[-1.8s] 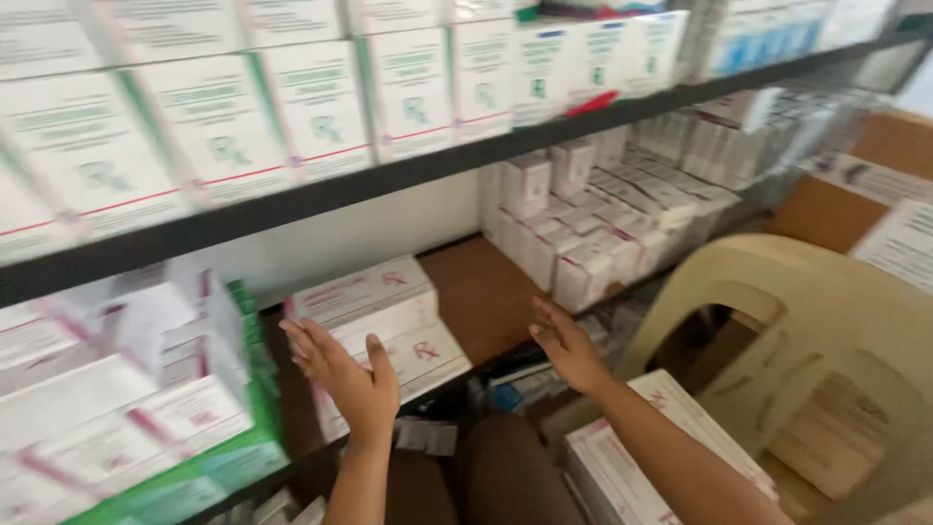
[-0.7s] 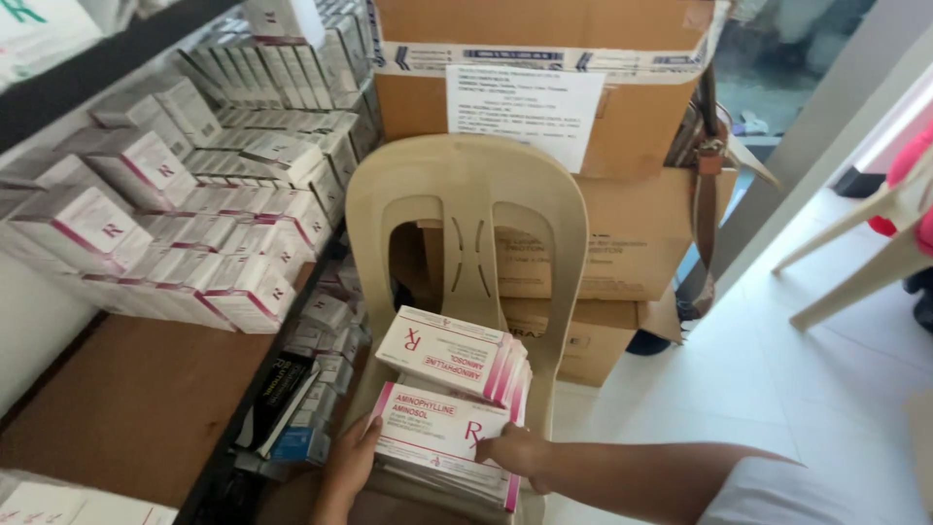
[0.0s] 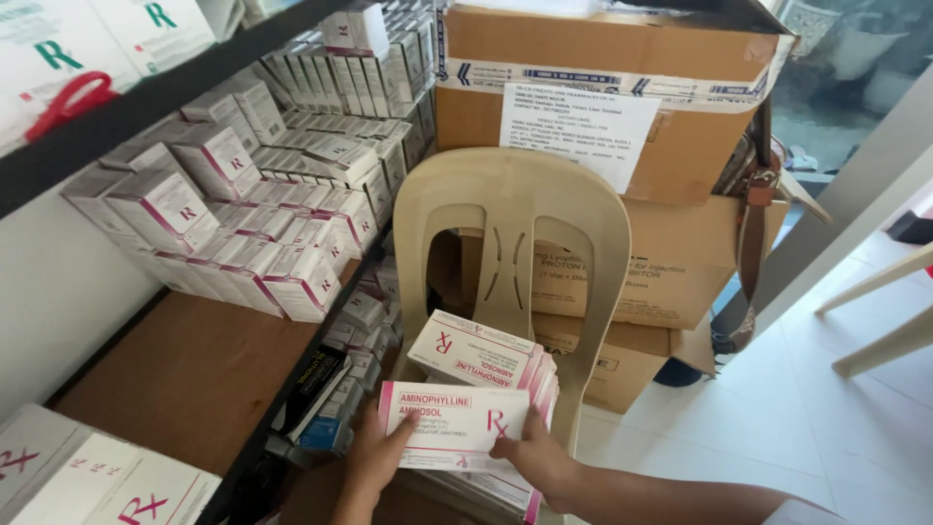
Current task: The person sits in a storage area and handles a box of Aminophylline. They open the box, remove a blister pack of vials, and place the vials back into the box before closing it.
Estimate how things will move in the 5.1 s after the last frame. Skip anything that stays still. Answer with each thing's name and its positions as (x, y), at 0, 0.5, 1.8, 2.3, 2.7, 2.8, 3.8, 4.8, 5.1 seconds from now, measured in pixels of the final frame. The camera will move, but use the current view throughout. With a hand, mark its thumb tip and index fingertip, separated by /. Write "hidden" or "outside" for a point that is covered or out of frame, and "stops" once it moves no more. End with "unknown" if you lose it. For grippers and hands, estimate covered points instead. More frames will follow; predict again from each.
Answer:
white and pink Aminophylline box: (455, 426) (343, 423) outside outside outside outside outside outside outside
left hand: (413, 412)/(395, 398) (308, 440)/(277, 405) outside outside outside outside outside outside outside
right hand: (492, 450)/(513, 410) (425, 424)/(448, 345) (215, 425)/(206, 374) (108, 440)/(94, 387) (97, 448)/(80, 396) (103, 447)/(87, 397) (163, 425)/(137, 405) (151, 433)/(130, 425) (117, 442)/(103, 426)

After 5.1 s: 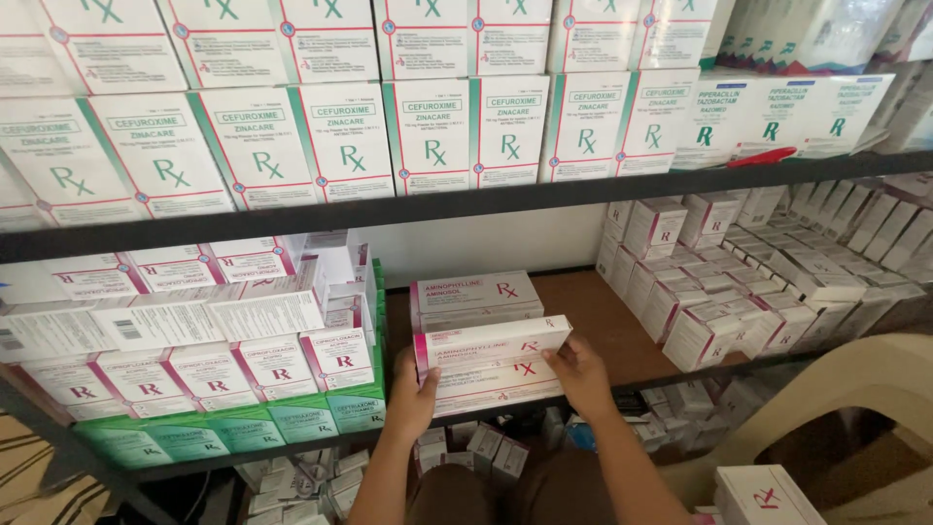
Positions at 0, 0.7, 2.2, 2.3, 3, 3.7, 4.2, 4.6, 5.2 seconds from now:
white and pink Aminophylline box: (493, 351) (490, 352) (528, 347) (540, 347) (605, 346) (627, 349) (647, 341) (639, 359) (500, 354)
stack of Aminophylline boxes: (477, 309) (477, 309) (504, 308) (514, 306) (575, 299) (582, 297) (575, 307) (579, 296) (596, 304)
left hand: (437, 370)/(427, 346) (411, 366)/(409, 328) (436, 324)/(447, 301) (448, 323)/(452, 299) (513, 310)/(508, 294) (520, 312)/(513, 290) (499, 309)/(514, 305) (504, 311)/(520, 309) (446, 387)/(426, 339)
right hand: (547, 353)/(547, 338) (565, 350)/(549, 343) (572, 356)/(578, 340) (586, 358)/(592, 344) (653, 358)/(658, 346) (673, 364)/(679, 348) (689, 368)/(690, 353) (683, 383)/(685, 371) (559, 349)/(561, 331)

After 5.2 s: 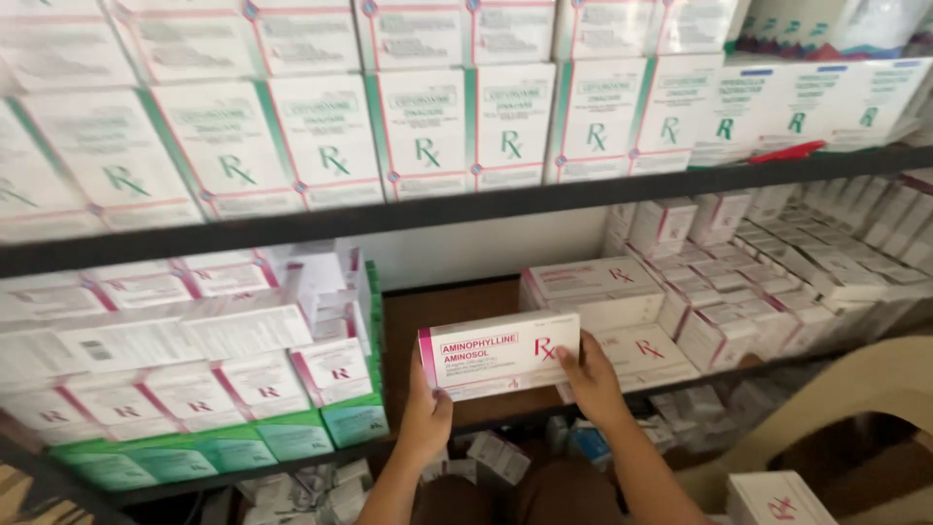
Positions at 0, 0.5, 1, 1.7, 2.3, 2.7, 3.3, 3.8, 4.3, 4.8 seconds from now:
left hand: (444, 392)/(423, 342) (433, 375)/(415, 341) (464, 402)/(414, 334) (464, 392)/(415, 336) (478, 412)/(423, 341) (477, 402)/(432, 342) (464, 382)/(441, 343) (451, 367)/(440, 349) (450, 369)/(443, 357) (444, 381)/(419, 353)
right hand: (561, 350)/(562, 331) (563, 350)/(553, 330) (566, 351)/(558, 328) (568, 355)/(568, 326) (583, 364)/(567, 319) (585, 362)/(573, 316) (583, 371)/(573, 315) (580, 372)/(573, 313) (570, 361)/(573, 321) (549, 354)/(562, 312)

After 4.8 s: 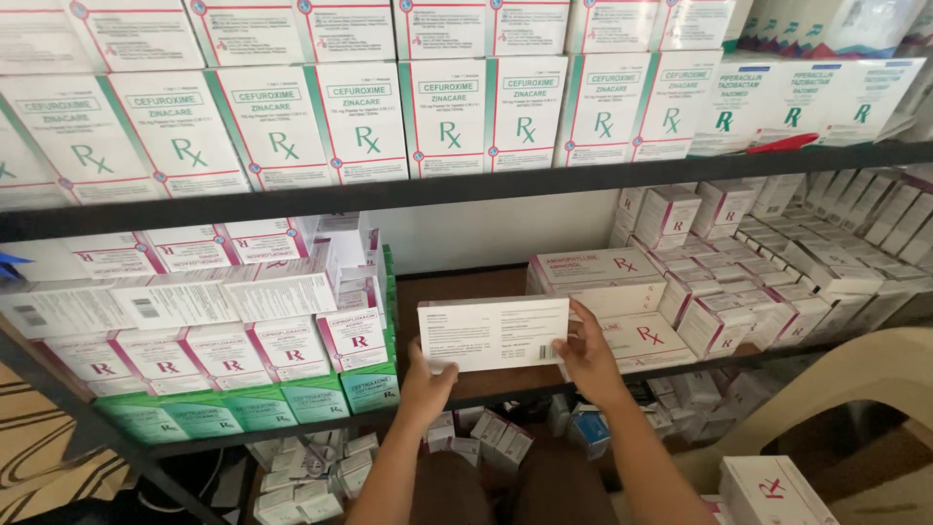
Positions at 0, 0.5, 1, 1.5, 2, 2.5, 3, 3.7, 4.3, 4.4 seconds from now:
white and pink Aminophylline box: (493, 334) (499, 339) (503, 350) (510, 355) (509, 357) (504, 360) (512, 357) stops
left hand: (452, 365)/(429, 337) (459, 364)/(431, 336) (460, 375)/(443, 347) (475, 376)/(451, 344) (444, 359)/(446, 344) (437, 362)/(439, 336) (474, 391)/(421, 326) (482, 412)/(434, 324) stops
right hand: (555, 342)/(569, 302) (562, 350)/(559, 324) (562, 360)/(570, 335) (569, 366)/(578, 344) (569, 368)/(574, 349) (574, 368)/(566, 355) (580, 363)/(575, 332) (561, 369)/(584, 326) (569, 367)/(585, 329) (578, 362)/(585, 331)

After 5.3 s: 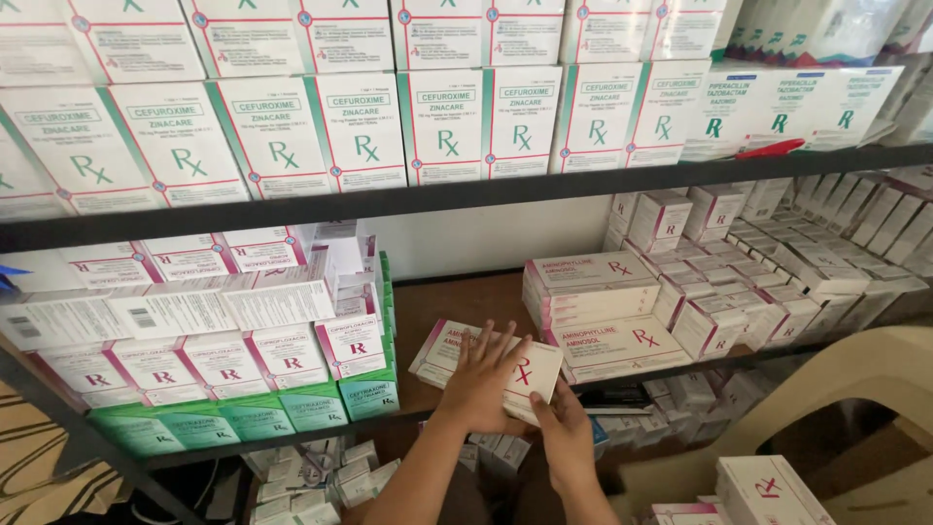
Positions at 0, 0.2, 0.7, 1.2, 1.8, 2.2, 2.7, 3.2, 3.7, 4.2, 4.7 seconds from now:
clear blister pack of vials: hidden hidden hidden hidden hidden hidden hidden hidden hidden (539, 401) (565, 404)
left hand: (523, 430)/(524, 334) (521, 432)/(525, 336) (517, 425)/(517, 337) (513, 422)/(514, 335) (512, 416)/(513, 336) (513, 420)/(512, 342) stops
right hand: (536, 395)/(542, 372) (535, 395)/(533, 375) (558, 407)/(563, 389) (542, 397)/(540, 396) (524, 393)/(527, 391) (523, 397)/(528, 389) (541, 421)/(542, 402) (545, 391)/(541, 396) (544, 388)/(538, 389) (544, 387)/(536, 387) (603, 399)/(589, 398)

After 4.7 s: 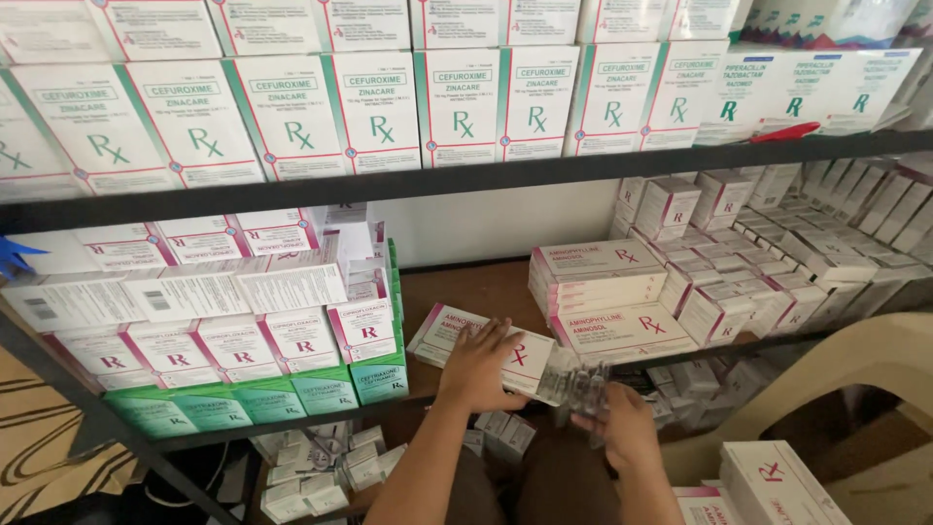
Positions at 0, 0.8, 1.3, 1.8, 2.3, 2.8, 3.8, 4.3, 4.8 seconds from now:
white and pink Aminophylline box: (483, 350) (479, 349) (493, 324) stops
clear blister pack of vials: (573, 388) (612, 381) (604, 340) (500, 325) (502, 326) (507, 333) stops
left hand: (520, 403)/(517, 333) (520, 399)/(515, 326) (512, 363)/(494, 314) (431, 308)/(455, 300) (433, 304)/(443, 293) (477, 348)/(458, 320) (478, 363)/(461, 331) stops
right hand: (611, 383)/(597, 382) (672, 386)/(659, 382) (677, 364)/(666, 342) (566, 328)/(558, 307) (547, 335)/(558, 311) (544, 347)/(554, 325) (560, 330)/(578, 311) (571, 329)/(580, 321) (592, 324)/(597, 313)

